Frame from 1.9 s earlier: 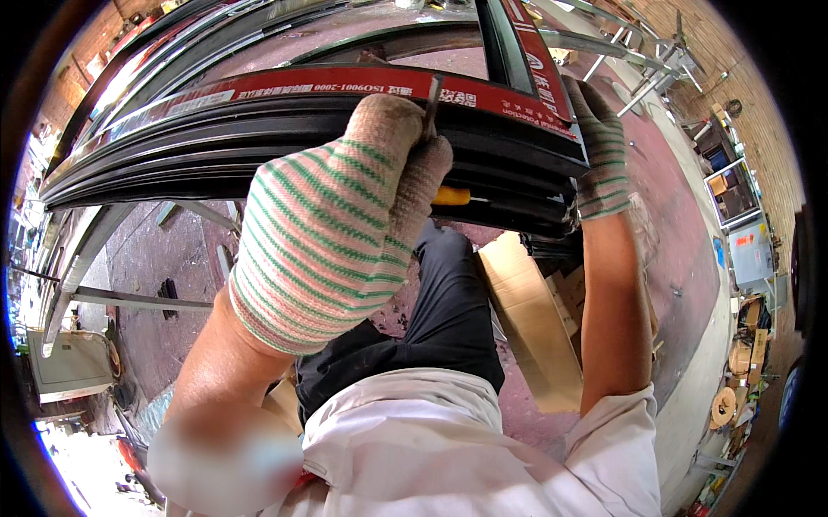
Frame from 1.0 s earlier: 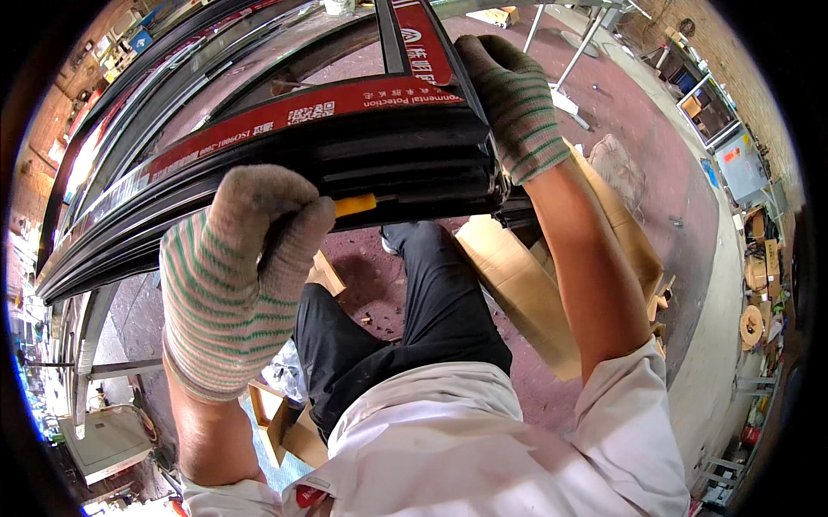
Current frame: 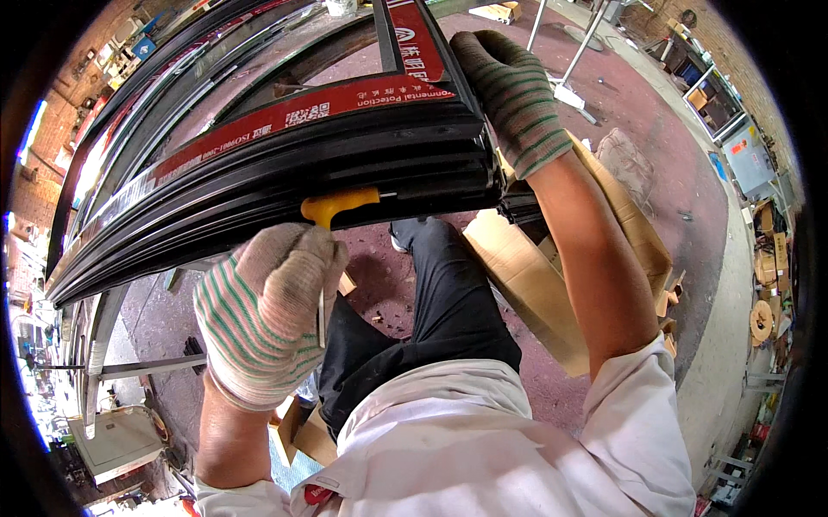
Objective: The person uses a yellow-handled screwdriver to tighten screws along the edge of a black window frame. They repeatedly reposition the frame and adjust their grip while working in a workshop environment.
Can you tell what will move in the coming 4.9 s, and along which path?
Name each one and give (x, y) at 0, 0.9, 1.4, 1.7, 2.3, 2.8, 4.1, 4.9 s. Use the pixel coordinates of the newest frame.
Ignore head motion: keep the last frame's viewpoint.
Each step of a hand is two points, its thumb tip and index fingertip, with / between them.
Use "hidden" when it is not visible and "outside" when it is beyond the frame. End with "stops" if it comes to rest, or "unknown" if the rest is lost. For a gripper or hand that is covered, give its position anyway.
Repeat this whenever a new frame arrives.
thin flat metal tool: (321, 313) (345, 295) (344, 288) (349, 308) (340, 309) (341, 309) (327, 323) (321, 317)
left hand: (330, 255)/(332, 239) (361, 313)/(332, 257) (367, 316)/(330, 254) (373, 310)/(357, 251) (344, 266)/(336, 230) (339, 256)/(337, 232) (336, 256)/(340, 230) (326, 254)/(330, 240)

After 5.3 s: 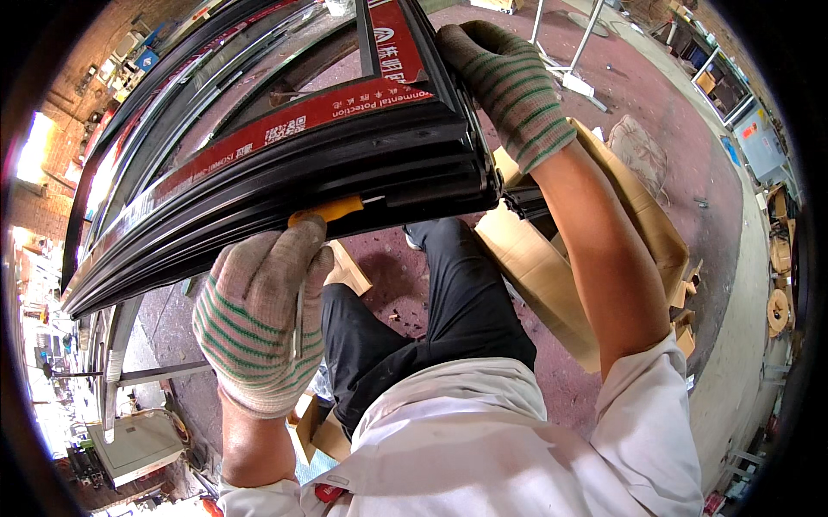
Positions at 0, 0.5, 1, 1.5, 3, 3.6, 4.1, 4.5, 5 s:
thin flat metal tool: (299, 318) (274, 250) (267, 213) (259, 219) (286, 285) (306, 320) (335, 336) (351, 324) (344, 322)
left hand: (319, 257)/(312, 227) (310, 222)/(317, 201) (308, 221)/(316, 205) (304, 220)/(313, 202) (314, 233)/(318, 210) (331, 264)/(332, 232) (333, 268)/(343, 246) (338, 266)/(354, 254) (339, 262)/(343, 254)

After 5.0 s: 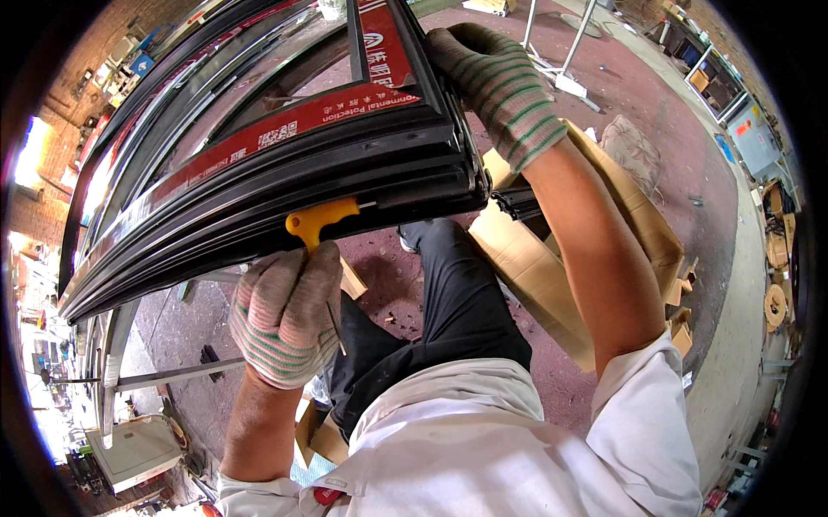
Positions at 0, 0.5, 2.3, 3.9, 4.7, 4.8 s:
thin flat metal tool: (335, 326) (274, 308) (258, 184) (268, 287) (278, 297) (274, 289)
left hand: (330, 266)/(332, 258) (313, 253)/(304, 226) (292, 209)/(301, 191) (310, 249)/(302, 227) stops

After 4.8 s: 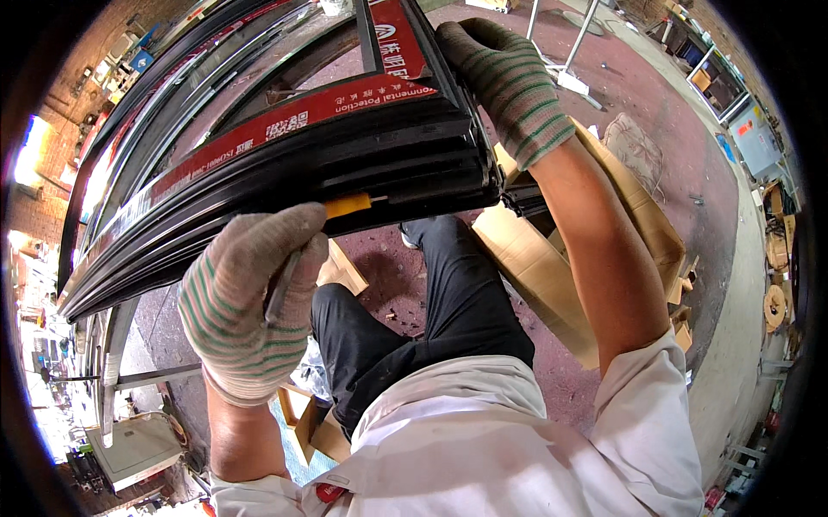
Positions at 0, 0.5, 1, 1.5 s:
thin flat metal tool: (282, 286) (310, 322) (339, 337) (342, 333)
left hand: (323, 248)/(311, 221) (322, 255)/(335, 234) (335, 269)/(351, 258) (329, 268)/(344, 258)

